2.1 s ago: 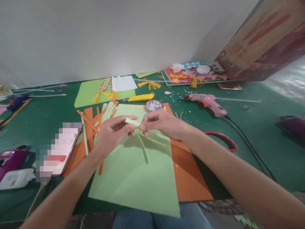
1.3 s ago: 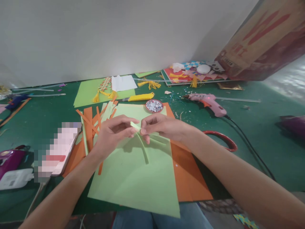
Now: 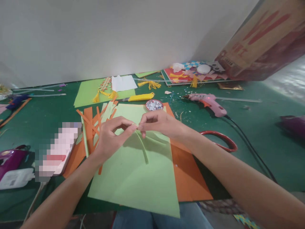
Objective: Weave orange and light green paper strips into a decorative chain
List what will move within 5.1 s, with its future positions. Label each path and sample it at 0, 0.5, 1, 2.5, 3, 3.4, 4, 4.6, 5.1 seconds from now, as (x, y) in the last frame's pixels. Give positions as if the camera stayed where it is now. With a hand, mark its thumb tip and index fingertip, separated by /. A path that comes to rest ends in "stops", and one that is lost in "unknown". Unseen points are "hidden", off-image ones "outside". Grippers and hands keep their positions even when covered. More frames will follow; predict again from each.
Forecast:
light green paper strip: (134, 126) (132, 124) (129, 123) (128, 117) (127, 115) (129, 114) (131, 123) (131, 124) (133, 124)
left hand: (135, 127)/(133, 132) (129, 121)/(125, 128) (121, 116)/(116, 124) (113, 112)/(108, 121) (113, 112)/(110, 121) (114, 112)/(110, 120) (125, 120)/(119, 126) (129, 122)/(127, 127) (132, 122)/(134, 126)
right hand: (136, 131)/(141, 132) (135, 128)/(141, 132) (135, 126)/(140, 131) (136, 119)/(146, 130) (138, 117)/(147, 129) (139, 117)/(148, 127) (136, 122)/(136, 121) (134, 122)/(139, 131) (134, 125)/(138, 134)

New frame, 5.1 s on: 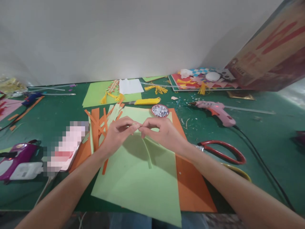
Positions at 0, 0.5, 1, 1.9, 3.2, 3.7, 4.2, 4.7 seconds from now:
left hand: (139, 126)/(141, 129) (141, 131)/(143, 130) (139, 128)/(143, 128) (139, 130)/(139, 133) (140, 130)/(139, 132) (140, 130)/(139, 134) (136, 127)/(134, 132) (126, 119)/(124, 123)
right hand: (140, 128)/(144, 137) (138, 129)/(144, 138) (139, 135)/(147, 135) (138, 132)/(145, 136) (138, 132)/(146, 137) (138, 132)/(145, 137) (136, 134)/(144, 139) (139, 130)/(143, 138)

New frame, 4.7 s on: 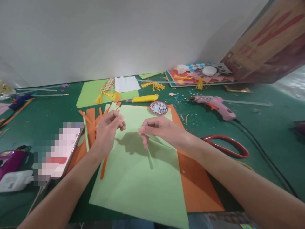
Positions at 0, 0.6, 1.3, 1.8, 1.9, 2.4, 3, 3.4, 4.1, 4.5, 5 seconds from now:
light green paper strip: (132, 125) (129, 120) (131, 118) (131, 118) (131, 118) (135, 123) (134, 131) stops
orange paper strip: (90, 123) (90, 123) (90, 123) (90, 123) (90, 123) (90, 123) (90, 123) (95, 147) (98, 147) (96, 144) (127, 133)
left hand: (123, 118)/(121, 123) (112, 111)/(109, 118) (113, 109)/(114, 114) (112, 108)/(113, 113) (112, 108)/(113, 113) (102, 103)/(105, 107) (99, 118)/(102, 114) (96, 119)/(101, 110) (100, 118)/(100, 109) (97, 119)/(100, 107) (134, 121)/(132, 113)
right hand: (138, 129)/(143, 137) (140, 127)/(147, 133) (144, 123)/(155, 130) (145, 121)/(157, 130) (144, 121)/(159, 129) (146, 124)/(151, 132) (145, 127)/(160, 134) (145, 126)/(155, 134) (146, 126)/(155, 134) (146, 126)/(154, 134) (136, 128)/(141, 133)

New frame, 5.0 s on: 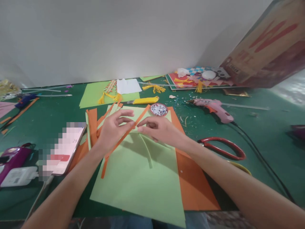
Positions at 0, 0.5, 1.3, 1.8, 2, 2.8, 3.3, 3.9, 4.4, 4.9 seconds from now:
orange paper strip: (129, 130) (137, 132) (152, 119) (158, 121) (159, 131) (140, 134) (140, 134) (141, 132) (141, 129) (141, 128)
left hand: (135, 121)/(133, 114) (143, 129)/(142, 125) (146, 134)/(144, 138) (138, 123)/(141, 121) (138, 121)/(141, 121) (140, 132)/(146, 124) (138, 132)/(145, 123) (139, 132)/(145, 123) (143, 132)/(144, 127) (144, 130)/(144, 129)
right hand: (137, 128)/(142, 133) (141, 123)/(152, 132) (167, 93)/(168, 103) (174, 84)/(177, 108) (162, 94)/(169, 114) (142, 133)/(154, 136) (145, 132)/(156, 135) (141, 133)/(148, 132) (143, 128)/(149, 133) (139, 129)/(154, 132)

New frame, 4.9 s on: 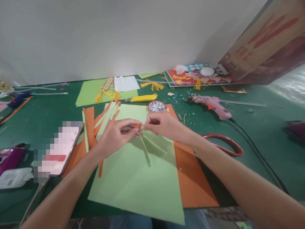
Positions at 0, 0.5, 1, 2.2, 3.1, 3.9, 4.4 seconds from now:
orange paper strip: (138, 127) (138, 127) (139, 127) (139, 119) (139, 115) (149, 127) (138, 128)
left hand: (142, 129)/(142, 127) (141, 128)/(142, 127) (142, 128)/(142, 128) (133, 118)/(131, 119) (131, 117)/(129, 117) (135, 123)/(135, 123) (140, 131)/(140, 127)
right hand: (137, 127)/(152, 130) (136, 127)/(153, 130) (136, 127)/(152, 131) (144, 120)/(157, 126) (148, 113)/(163, 120) (151, 107)/(156, 115) (138, 135)/(146, 138)

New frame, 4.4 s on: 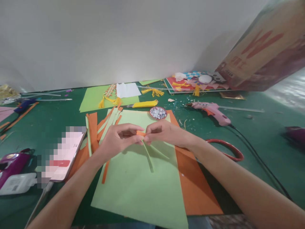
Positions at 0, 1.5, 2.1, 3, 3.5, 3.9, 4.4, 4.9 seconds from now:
orange paper strip: (142, 134) (142, 136) (136, 125) (142, 123) (139, 126) stops
orange paper strip: hidden hidden hidden hidden hidden (98, 115) (129, 117) (146, 123)
left hand: (144, 137)/(144, 133) (140, 132)/(144, 129) (125, 119)/(129, 115) (112, 113)/(115, 107) (106, 120)/(106, 117) (100, 120)/(104, 116) (126, 121)/(126, 116) (141, 134)/(139, 134)
right hand: (142, 141)/(150, 143) (141, 138)/(148, 140) (144, 125)/(150, 134) (149, 121)/(154, 130) (148, 127)/(156, 132) (149, 126)/(154, 130) (143, 125)/(145, 126) (147, 120)/(154, 127)

